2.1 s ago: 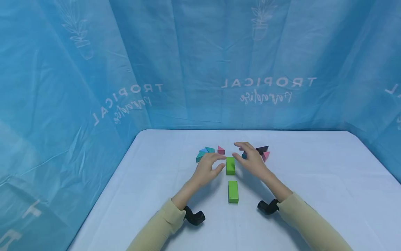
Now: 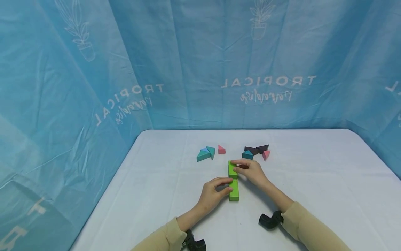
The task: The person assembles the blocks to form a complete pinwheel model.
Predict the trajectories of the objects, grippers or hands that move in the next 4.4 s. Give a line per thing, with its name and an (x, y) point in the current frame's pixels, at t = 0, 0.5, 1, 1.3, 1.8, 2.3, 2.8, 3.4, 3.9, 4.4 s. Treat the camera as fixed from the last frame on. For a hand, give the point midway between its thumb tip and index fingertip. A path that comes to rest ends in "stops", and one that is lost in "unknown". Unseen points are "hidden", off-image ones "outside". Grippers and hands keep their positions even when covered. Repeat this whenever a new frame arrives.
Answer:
right hand: (229, 165) (228, 167) (228, 169) (227, 169) (228, 170) (249, 149) (268, 146) (262, 151) (260, 152) (259, 155)

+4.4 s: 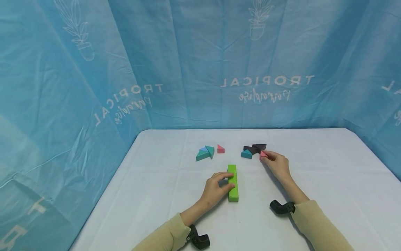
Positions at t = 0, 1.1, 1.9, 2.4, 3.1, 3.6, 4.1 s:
pink triangular block: (263, 155) (258, 145) (240, 148) (232, 153) (230, 157) (230, 158) (229, 161)
right hand: (258, 154) (253, 144) (235, 147) (228, 151) (225, 156) (225, 153) (224, 158)

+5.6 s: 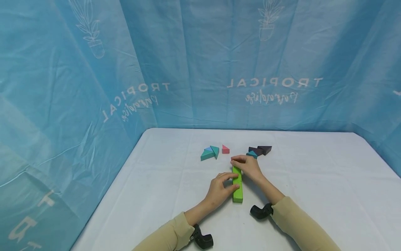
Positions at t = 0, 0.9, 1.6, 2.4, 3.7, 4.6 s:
dark purple triangular block: (265, 149) (265, 149) (265, 149) (265, 149) (268, 139) (254, 143)
right hand: (227, 159) (263, 140) (263, 146) (261, 148) (265, 138) (250, 141)

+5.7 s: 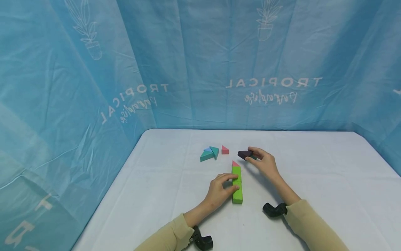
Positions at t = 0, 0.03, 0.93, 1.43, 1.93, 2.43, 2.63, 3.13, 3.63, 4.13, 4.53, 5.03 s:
dark purple triangular block: (245, 154) (244, 155) (242, 161) stops
right hand: (242, 153) (242, 153) (239, 159) (239, 160) (239, 158) (238, 160) (237, 160) (237, 161) (244, 153) (249, 150) (250, 149) (247, 152)

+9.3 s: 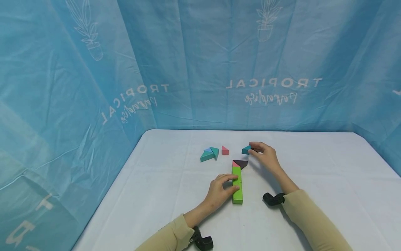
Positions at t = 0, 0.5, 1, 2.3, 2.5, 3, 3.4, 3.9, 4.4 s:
teal triangular block: (246, 150) (237, 153) (237, 155) stops
right hand: (244, 147) (235, 150) (235, 153) (234, 154) (234, 154) (234, 155) (240, 145) (256, 140) (253, 143)

